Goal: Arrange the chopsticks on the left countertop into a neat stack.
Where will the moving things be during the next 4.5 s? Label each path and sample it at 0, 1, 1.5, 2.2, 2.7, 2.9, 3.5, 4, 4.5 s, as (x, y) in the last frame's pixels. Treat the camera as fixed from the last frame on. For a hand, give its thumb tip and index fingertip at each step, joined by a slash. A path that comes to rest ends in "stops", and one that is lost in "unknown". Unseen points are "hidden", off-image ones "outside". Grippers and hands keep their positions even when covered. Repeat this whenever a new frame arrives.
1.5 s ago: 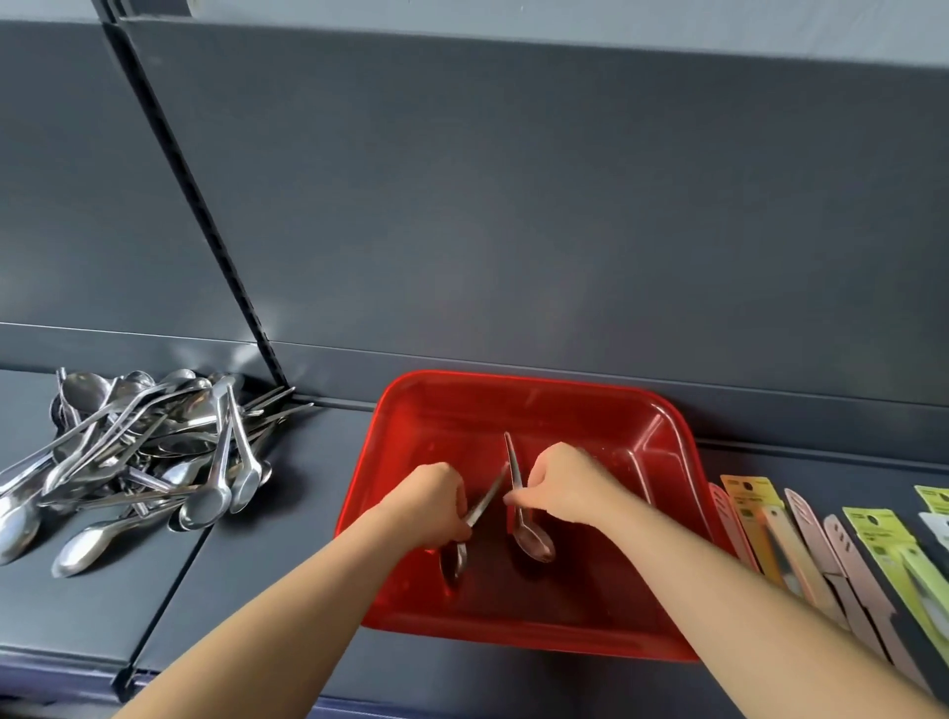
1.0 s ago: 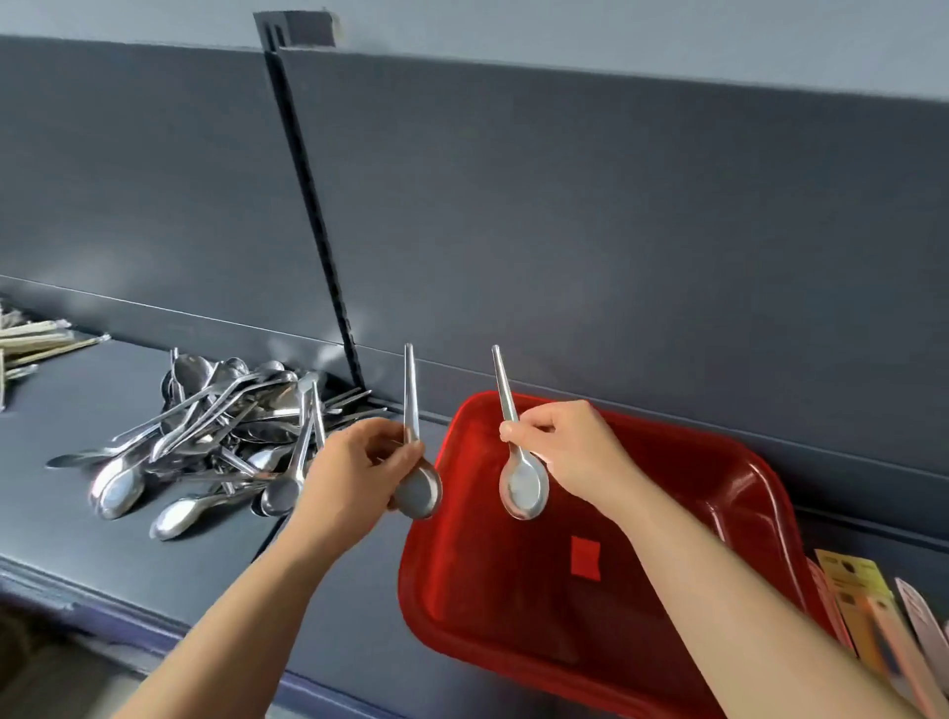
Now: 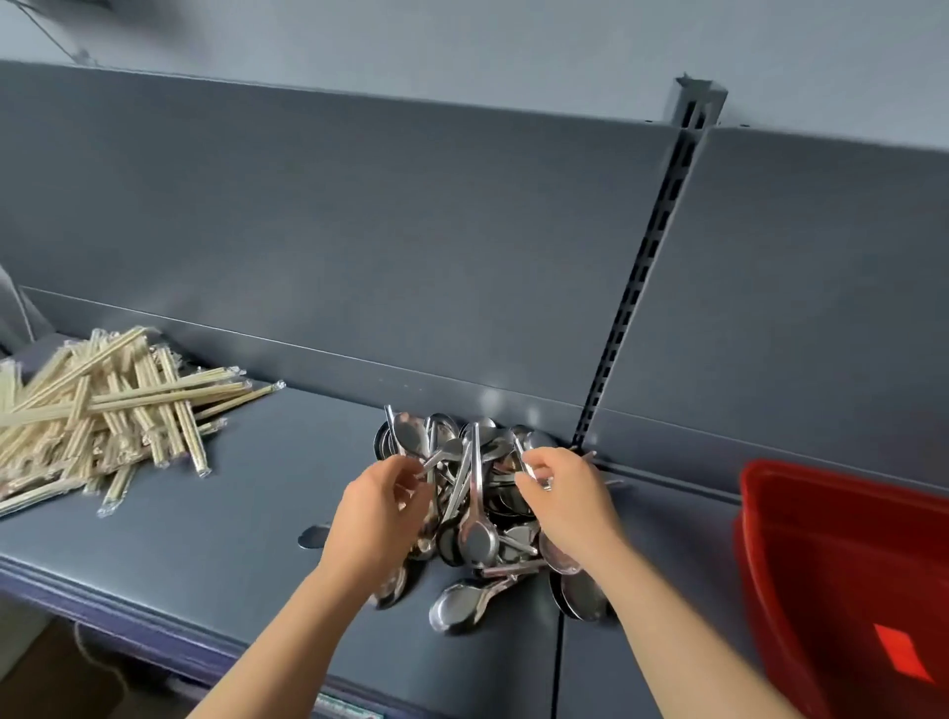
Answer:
stack of wrapped wooden chopsticks: (119, 408) (119, 408) (136, 416) (144, 418) (155, 418) (155, 415) (115, 403) (149, 381) (217, 372)
left hand: (428, 482)/(424, 474) (45, 412)/(37, 393) (73, 380)/(54, 382) (90, 384)/(73, 401) (111, 423)/(84, 422) (106, 428)/(80, 426) (53, 393)/(39, 418) (66, 346)/(84, 385) (190, 350)/(215, 361)
right hand: (520, 473)/(516, 460) (205, 416)/(228, 416) (206, 420)/(209, 417) (152, 417)/(169, 425) (156, 412)/(176, 422) (158, 412)/(178, 419) (123, 439)/(148, 438) (152, 425)/(158, 434) (180, 447)/(179, 455)

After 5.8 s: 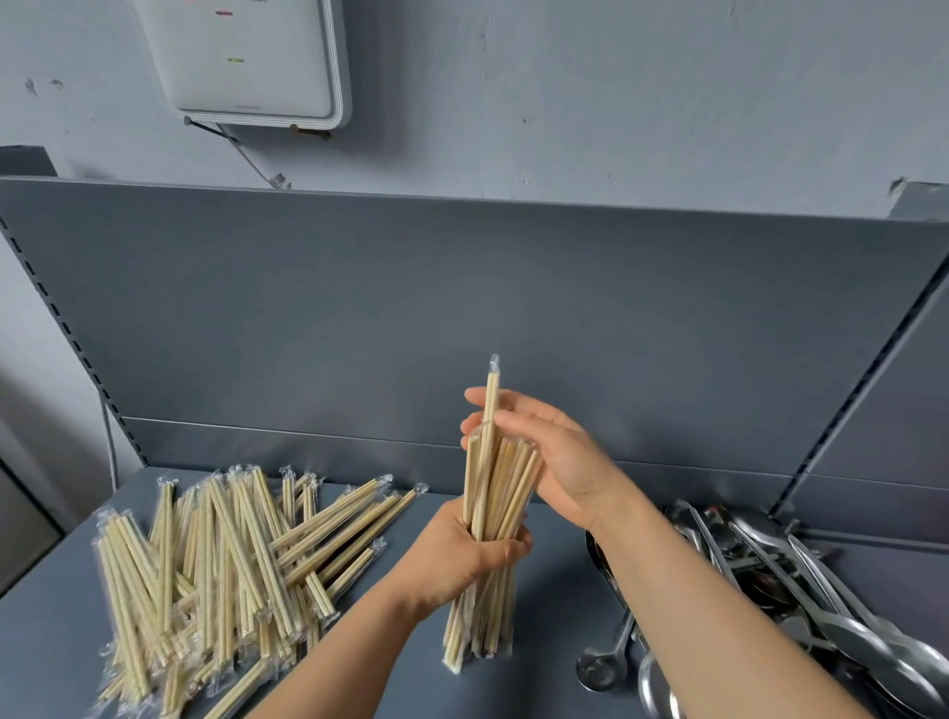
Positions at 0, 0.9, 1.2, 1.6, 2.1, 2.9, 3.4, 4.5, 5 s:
stack of wrapped wooden chopsticks: (489, 526) (474, 533) (473, 517) (474, 542) (445, 622) (436, 635) (442, 627) stops
bundle of wrapped wooden chopsticks: hidden hidden hidden hidden hidden hidden (255, 575) (213, 585) (223, 578)
left hand: (521, 549)/(521, 530) (517, 572)/(479, 571) (525, 554)/(502, 535) (518, 568)/(488, 572) (473, 612)/(429, 595) (463, 605)/(415, 549) (259, 512)/(186, 502) (215, 557)/(189, 556) (226, 541)/(193, 543)
right hand: (495, 405)/(465, 398) (447, 436)/(451, 426) (441, 404)/(450, 427) (449, 441)/(461, 445) (422, 504)/(454, 516) (449, 561)/(481, 551) (351, 531)/(372, 560) (226, 561)/(259, 559) (239, 550)/(267, 550)

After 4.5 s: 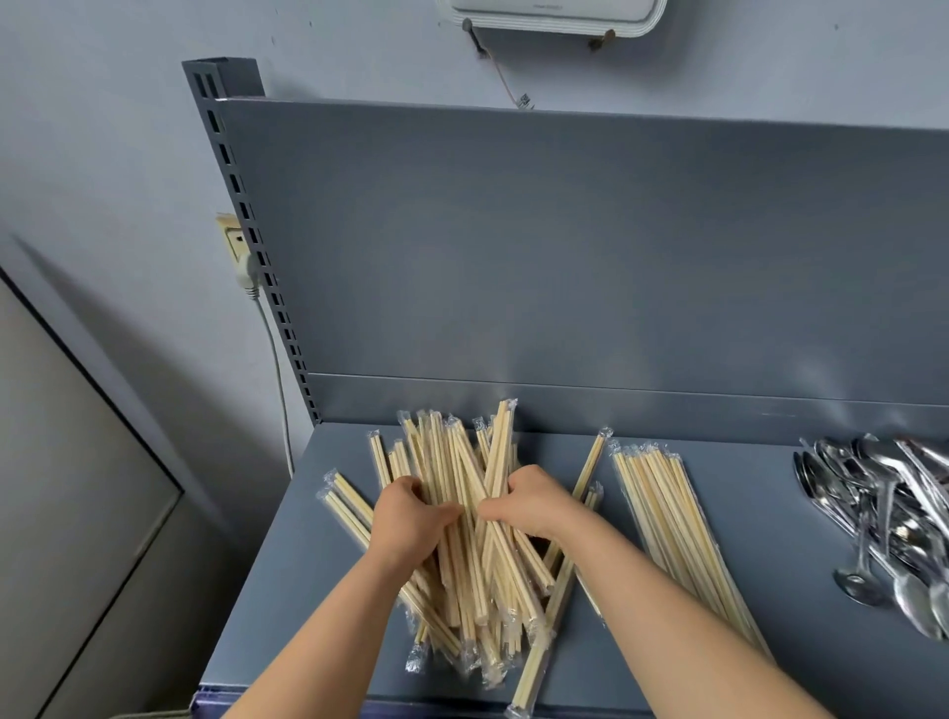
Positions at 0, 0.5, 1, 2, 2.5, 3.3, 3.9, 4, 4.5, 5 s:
stack of wrapped wooden chopsticks: (682, 546) (682, 546) (682, 546) (682, 546) (682, 546) (682, 546) (703, 572) (699, 570) (681, 572) (672, 570)
bundle of wrapped wooden chopsticks: (467, 534) (474, 527) (485, 523) (560, 462) (671, 431) (691, 493) (640, 553) (639, 554) (640, 571) hidden
left hand: (454, 507)/(432, 508) (464, 492)/(436, 496) (470, 490)/(456, 492) (590, 419)/(577, 428) (702, 423)/(694, 411) (710, 492)/(685, 484) (651, 523)/(638, 506) (651, 516)/(619, 501) (624, 504)/(614, 506) (557, 507)/(542, 509)
right hand: (478, 511)/(505, 507) (484, 500)/(508, 499) (503, 499)/(501, 500) (552, 476)/(554, 491) (697, 388)/(680, 347) (701, 356)/(669, 364) (693, 520)/(720, 517) (688, 525)/(691, 510) (676, 526)/(695, 509) (645, 523)/(678, 487)

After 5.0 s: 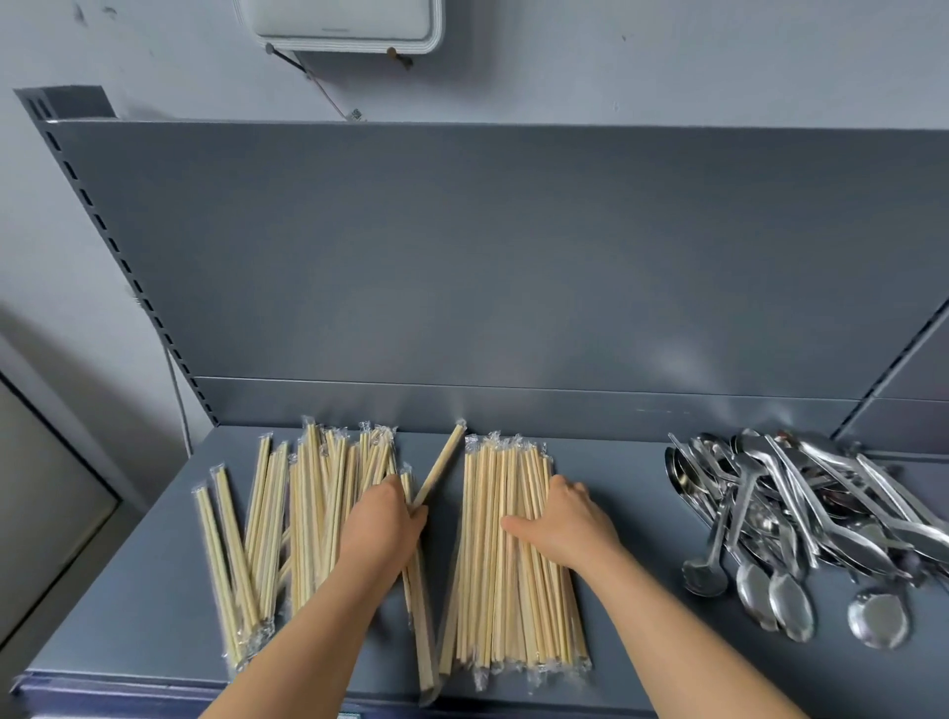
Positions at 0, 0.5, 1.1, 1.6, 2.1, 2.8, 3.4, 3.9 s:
stack of wrapped wooden chopsticks: (513, 560) (479, 544) stops
bundle of wrapped wooden chopsticks: (341, 519) (341, 538) (345, 540) (393, 550) (413, 535) (393, 417) (382, 464) (419, 528)
left hand: (418, 501)/(401, 504) (347, 495)/(326, 498) (329, 513)/(334, 499) (319, 522)/(321, 500) (326, 511)/(334, 500) (427, 496)/(420, 488) (449, 495)/(435, 480) (454, 508)/(442, 510)
right hand: (501, 516)/(550, 483) (389, 507)/(426, 525) (322, 508)/(394, 498) (389, 521)/(407, 519) (402, 499)/(421, 505) (385, 369)/(399, 349) (409, 351)/(376, 363) (529, 471)/(536, 474)

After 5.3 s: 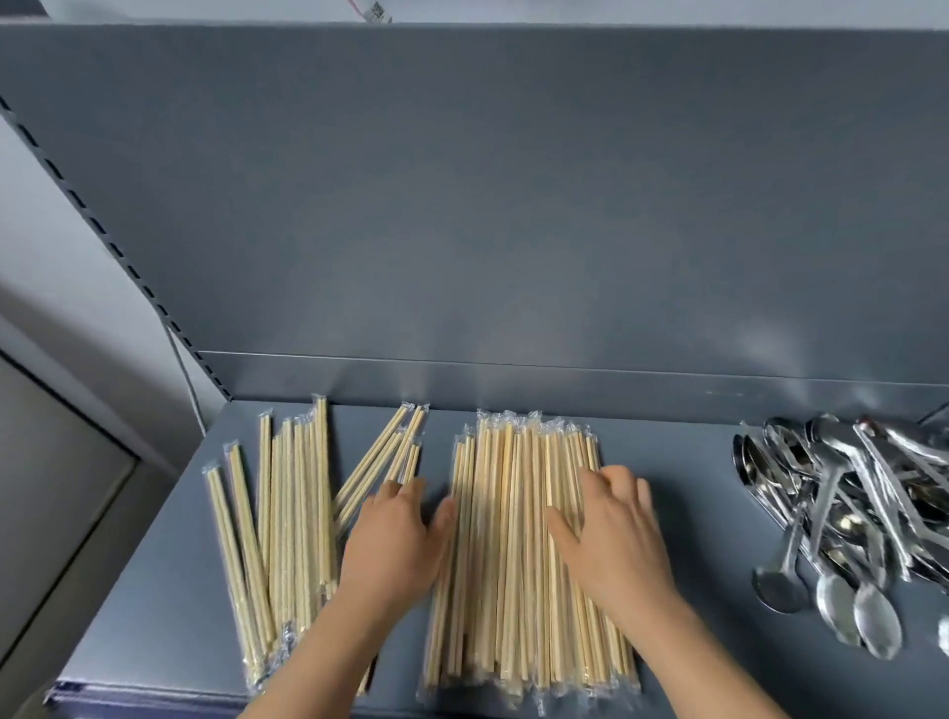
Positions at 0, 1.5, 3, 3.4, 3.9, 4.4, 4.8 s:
stack of wrapped wooden chopsticks: (526, 556) (287, 595) (287, 595) (287, 595) (287, 595) (516, 571) (487, 577)
bundle of wrapped wooden chopsticks: (289, 534) (331, 496) (315, 447) (333, 464) (391, 502) (422, 536) (416, 553)
left hand: (450, 489)/(431, 478) (346, 499)/(332, 484) (392, 442)/(360, 433) (410, 475)/(369, 466) (415, 505)/(404, 487) (455, 512)/(416, 490) (400, 506)/(409, 523)
right hand: (544, 497)/(575, 464) (388, 442)/(384, 443) (295, 309)/(283, 319) (322, 308)/(309, 353) (444, 335)/(438, 339) (538, 484)/(616, 482) (506, 521)/(595, 481)

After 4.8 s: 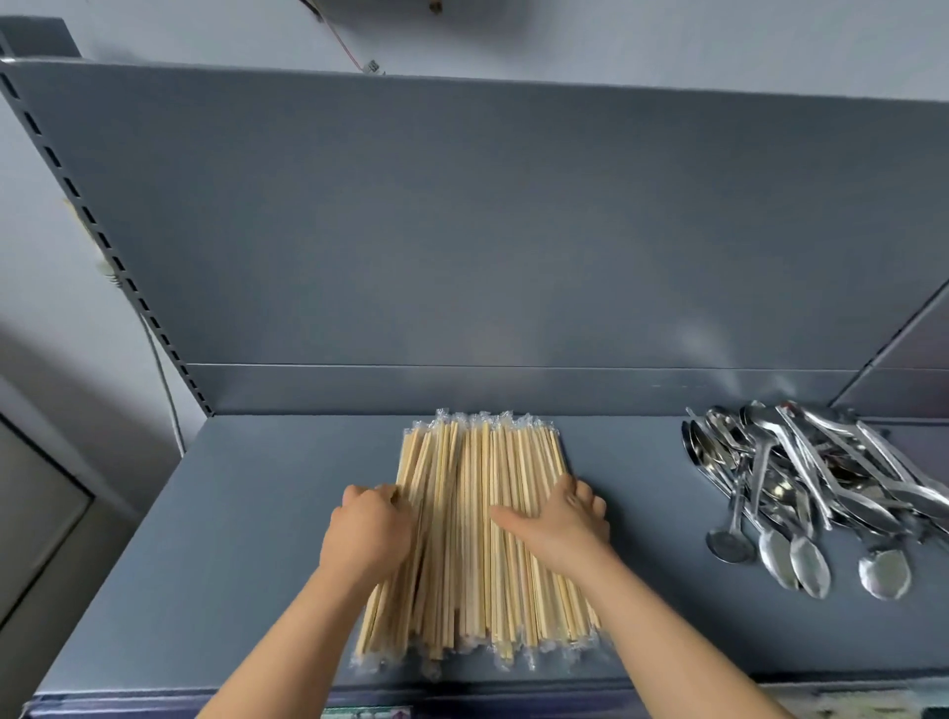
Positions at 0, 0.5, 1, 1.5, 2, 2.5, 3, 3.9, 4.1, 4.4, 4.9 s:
stack of wrapped wooden chopsticks: (477, 537) (479, 536) (430, 514) (379, 462) (392, 456) (393, 466) (393, 492) (375, 532) (372, 538) (365, 543) (375, 540)
left hand: (388, 497)/(397, 515) (430, 498)/(421, 523) (377, 467)/(364, 484) (375, 454)/(372, 432) (343, 446)/(314, 417) (353, 427)/(343, 397) (379, 449)/(379, 416) (384, 503)/(375, 456) (376, 511)/(375, 462) (354, 507)/(348, 450) (315, 443)/(296, 413)
right hand: (488, 504)/(566, 468) (408, 547)/(518, 453) (422, 560)/(451, 431) (431, 530)/(391, 415) (497, 417)/(513, 403) (484, 414)/(497, 388) (449, 448)/(462, 412) (415, 498)/(438, 446) (410, 510)/(438, 453) (425, 497)/(459, 436) (510, 441)/(534, 420)

